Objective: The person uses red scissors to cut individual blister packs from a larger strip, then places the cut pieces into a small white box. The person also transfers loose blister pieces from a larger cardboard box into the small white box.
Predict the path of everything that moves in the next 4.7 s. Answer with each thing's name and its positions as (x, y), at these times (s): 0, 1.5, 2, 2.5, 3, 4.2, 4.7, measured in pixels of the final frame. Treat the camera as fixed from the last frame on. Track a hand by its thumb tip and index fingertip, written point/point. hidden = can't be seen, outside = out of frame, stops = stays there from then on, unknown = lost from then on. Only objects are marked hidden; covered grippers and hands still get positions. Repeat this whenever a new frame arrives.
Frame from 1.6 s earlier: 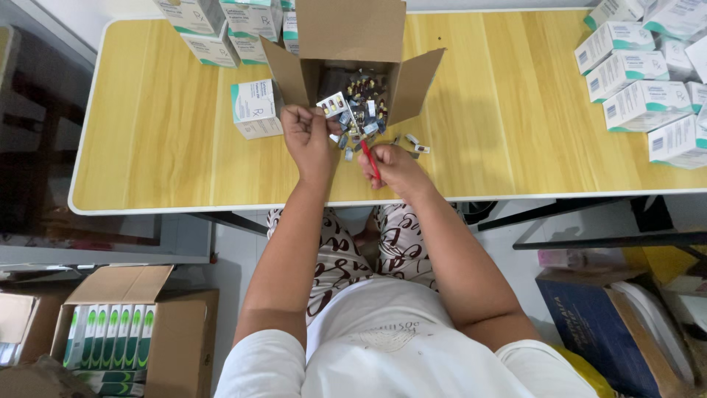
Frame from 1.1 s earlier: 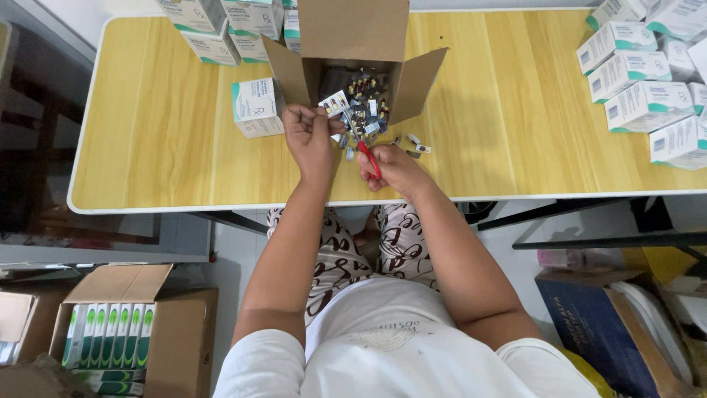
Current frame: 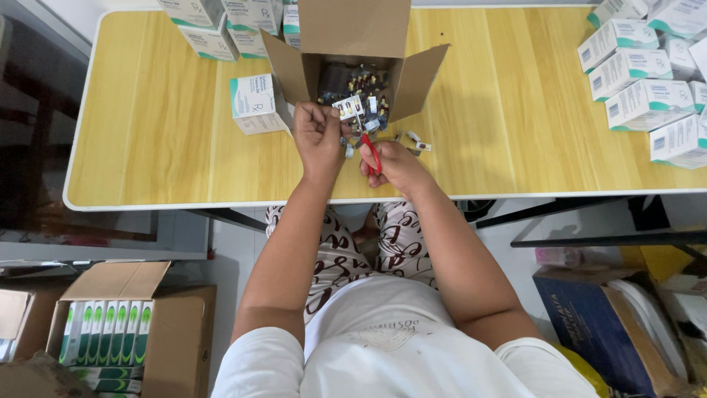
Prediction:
red-handled scissors: (366, 139) (362, 144) (361, 144) (372, 137) (375, 136) (377, 137) (379, 150)
left hand: (336, 111)/(322, 118) (341, 116)/(330, 122) (339, 114)/(325, 118) (340, 105)/(342, 89) (338, 103)/(344, 60) (348, 90)/(343, 70) (346, 86)/(340, 71)
right hand: (361, 145)/(364, 167) (358, 153)/(360, 169) (353, 154)/(367, 172) (364, 148)/(375, 165) (367, 149)/(380, 166) (370, 152)/(377, 165) (383, 162)/(379, 182)

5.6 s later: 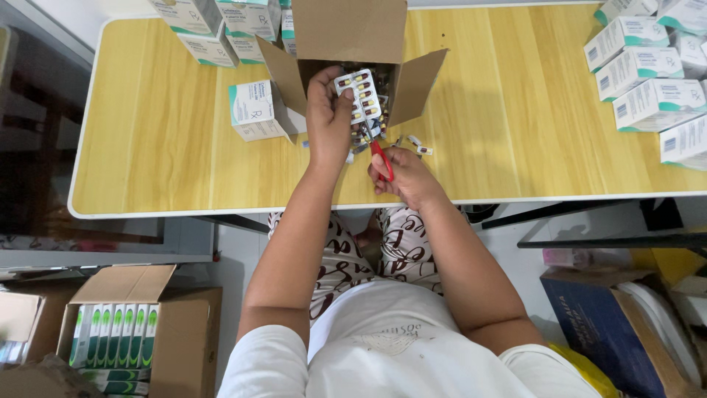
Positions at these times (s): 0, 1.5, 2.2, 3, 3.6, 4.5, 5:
red-handled scissors: (374, 144) (379, 141) (379, 138) (373, 147) (371, 133) (371, 129) (371, 126)
capsule blister pack: (358, 96) (371, 115) (373, 125) (332, 102) (349, 99) stops
left hand: (348, 94)/(338, 75) (365, 110)/(358, 94) (366, 121)/(360, 105) (326, 102)/(313, 97) (345, 98)/(327, 88) (344, 95)/(332, 92) (344, 93)/(336, 90)
right hand: (376, 155)/(376, 170) (376, 152)/(379, 164) (372, 151)/(376, 165) (370, 163)/(378, 172) (370, 140)/(367, 156) (363, 140)/(370, 157) (362, 142)/(374, 159)

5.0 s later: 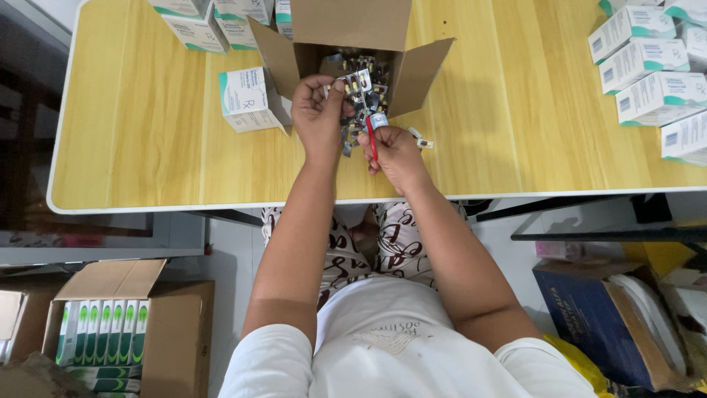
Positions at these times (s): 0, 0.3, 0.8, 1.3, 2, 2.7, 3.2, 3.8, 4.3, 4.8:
left hand: (340, 84)/(331, 81) (325, 82)/(325, 68) (342, 90)/(331, 70) (353, 93)/(345, 75) (352, 93)/(344, 74) (340, 91)/(332, 70) (352, 94)/(349, 75) (353, 94)/(351, 76) (343, 93)/(336, 71) (333, 88)/(345, 99)
right hand: (359, 136)/(371, 153) (370, 132)/(370, 147) (363, 137)/(365, 151) (368, 128)/(369, 146) (363, 135)/(373, 152) (366, 138)/(368, 152) (372, 129)/(373, 146) (372, 129)/(373, 145) (365, 135)/(379, 151) (363, 135)/(377, 153)

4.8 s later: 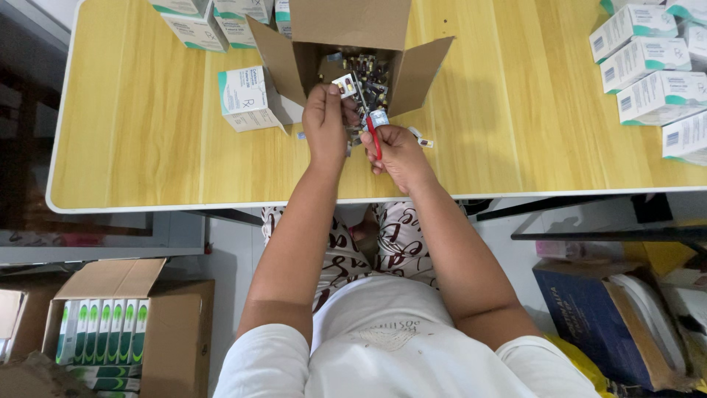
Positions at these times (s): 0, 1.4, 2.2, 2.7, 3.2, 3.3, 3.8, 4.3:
red-handled scissors: (368, 119) (363, 126) (398, 121) (401, 122) (397, 121) (396, 122) (378, 126) (363, 135)
left hand: (332, 87)/(344, 98) (340, 88)/(346, 102) (337, 97)/(328, 67) (357, 83)/(360, 69) (343, 67)/(349, 61) (341, 60)/(345, 59) (348, 95)/(346, 72) (320, 69)/(331, 77)
right hand: (362, 134)/(376, 152) (360, 137)/(366, 153) (390, 139)/(383, 149) (392, 143)/(382, 149) (386, 142)/(381, 150) (386, 142)/(380, 150) (365, 145)/(371, 151) (354, 153)/(368, 162)

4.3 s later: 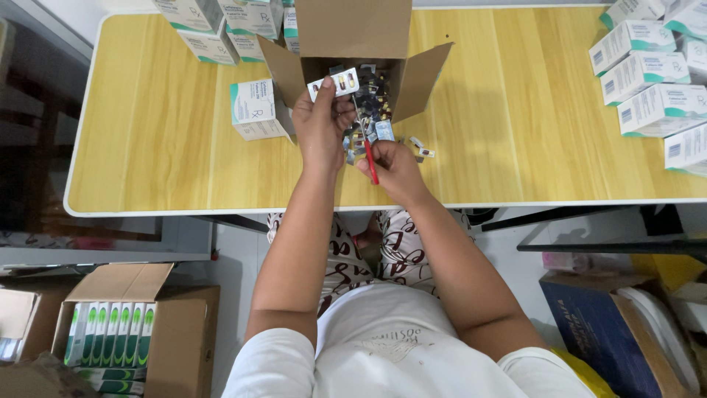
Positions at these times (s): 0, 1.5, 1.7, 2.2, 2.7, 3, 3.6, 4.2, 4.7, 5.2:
red-handled scissors: (367, 144) (377, 129) (378, 129) (376, 127) (367, 137) (369, 134) (374, 130) (374, 128) (375, 129) (372, 134)
silver capsule blister strip: (333, 85) (354, 97) (355, 99) (350, 97) (333, 84) (344, 90) (356, 94) (354, 91) (346, 91) (346, 85)
left hand: (326, 81)/(336, 88) (351, 93)/(357, 98) (352, 94)/(358, 100) (350, 91)/(358, 97) (321, 86)/(328, 93) (333, 90)/(338, 101) (349, 93)/(352, 100) (345, 91)/(344, 89) (342, 89)/(335, 81) (339, 92)/(333, 78)
right hand: (358, 161)/(372, 171) (375, 139)/(371, 159) (376, 138)/(374, 158) (368, 138)/(381, 159) (359, 152)/(373, 164) (364, 149)/(370, 160) (371, 141)/(372, 159) (367, 140)/(385, 161) (370, 141)/(375, 158) (369, 145)/(375, 161)

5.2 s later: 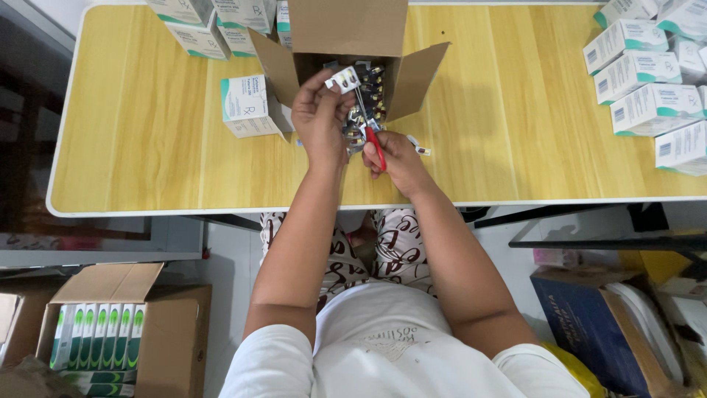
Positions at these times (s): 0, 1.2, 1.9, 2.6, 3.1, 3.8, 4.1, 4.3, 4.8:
red-handled scissors: (369, 130) (371, 126) (371, 126) (369, 132) (367, 132) (403, 124) (437, 117) (437, 116) (398, 123)
silver capsule blister strip: (342, 81) (356, 88) (349, 88) (352, 95) (352, 94) hidden hidden hidden hidden
blister strip with blue-printed foil: (371, 129) (371, 129) (371, 129) (371, 129) (371, 129) (371, 129) (371, 129) (371, 129) (338, 89)
left hand: (335, 87)/(330, 73) (346, 94)/(336, 73) (335, 89)/(340, 99) (340, 95)/(346, 102) (340, 93)/(343, 101) (334, 96)/(333, 70) (346, 114)/(348, 102) (387, 156)/(383, 122) (319, 98)/(307, 81)
right hand: (366, 142)/(371, 158) (365, 141)/(378, 158) (364, 141)/(377, 158) (368, 142)/(372, 160) (363, 146)/(375, 161) (389, 143)/(390, 154) (421, 126)/(418, 141) (421, 125)/(417, 139) (381, 142)/(388, 148)

